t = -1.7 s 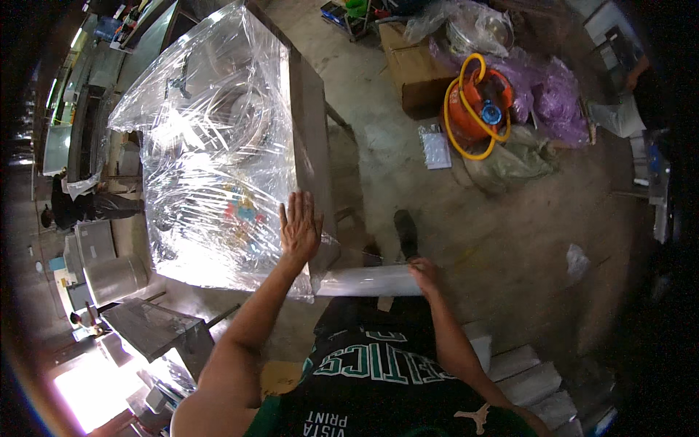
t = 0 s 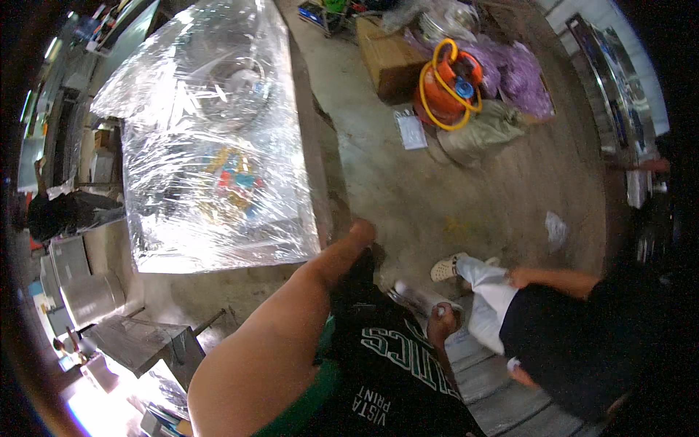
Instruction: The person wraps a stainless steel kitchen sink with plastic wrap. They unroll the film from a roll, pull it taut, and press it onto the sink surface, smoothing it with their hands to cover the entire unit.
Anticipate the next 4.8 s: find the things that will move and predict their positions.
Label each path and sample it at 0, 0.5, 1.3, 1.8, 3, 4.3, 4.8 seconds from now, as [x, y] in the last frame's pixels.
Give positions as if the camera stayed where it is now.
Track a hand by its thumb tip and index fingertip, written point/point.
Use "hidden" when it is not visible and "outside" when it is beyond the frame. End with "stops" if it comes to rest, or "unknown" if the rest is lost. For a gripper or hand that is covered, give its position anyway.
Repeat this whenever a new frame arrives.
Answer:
plastic-wrapped stainless steel sink unit: [213, 147] [213, 147] [213, 147] [213, 147] [203, 155] [194, 152] [204, 163]
roll of clear plastic wrap: [424, 302] [420, 147] [357, 12] [345, 23] hidden [127, 144] [127, 144]
left hand: [365, 229]/[370, 220] [280, 157]/[254, 151] [294, 125]/[258, 133] [297, 121]/[260, 131] [319, 245]/[319, 228] [266, 262]/[288, 265] [306, 263]/[325, 265]
right hand: [439, 311]/[444, 310] [460, 195]/[468, 191] [406, 78]/[403, 72] [402, 73]/[402, 57] [350, 193]/[349, 180] outside outside

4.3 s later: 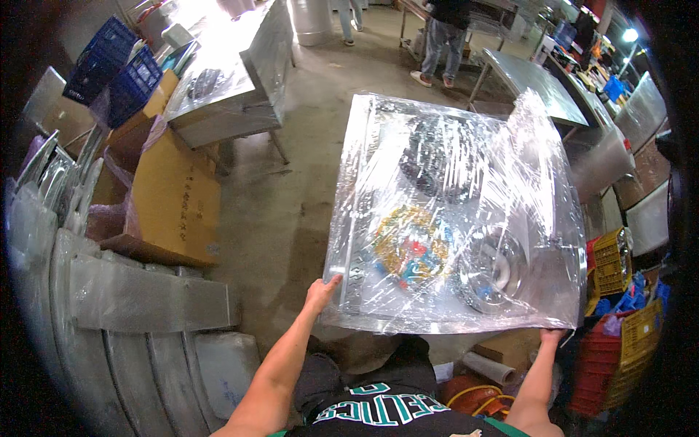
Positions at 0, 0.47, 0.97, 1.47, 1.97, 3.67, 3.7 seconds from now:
plastic-wrapped stainless steel sink unit: [453, 213] [441, 225] [414, 222] [414, 219] [402, 214] [385, 208] [385, 208]
left hand: [341, 278]/[330, 287] [336, 317]/[328, 322] [301, 320]/[297, 326] [319, 327]/[299, 330] [452, 312]/[457, 302] [481, 349]/[474, 356] [483, 355]/[475, 362]
right hand: [569, 320]/[561, 309] [568, 318]/[561, 310] [521, 306]/[523, 296] [515, 283]/[511, 278] [527, 229]/[517, 217] [508, 232]/[503, 237] [508, 243]/[505, 246]

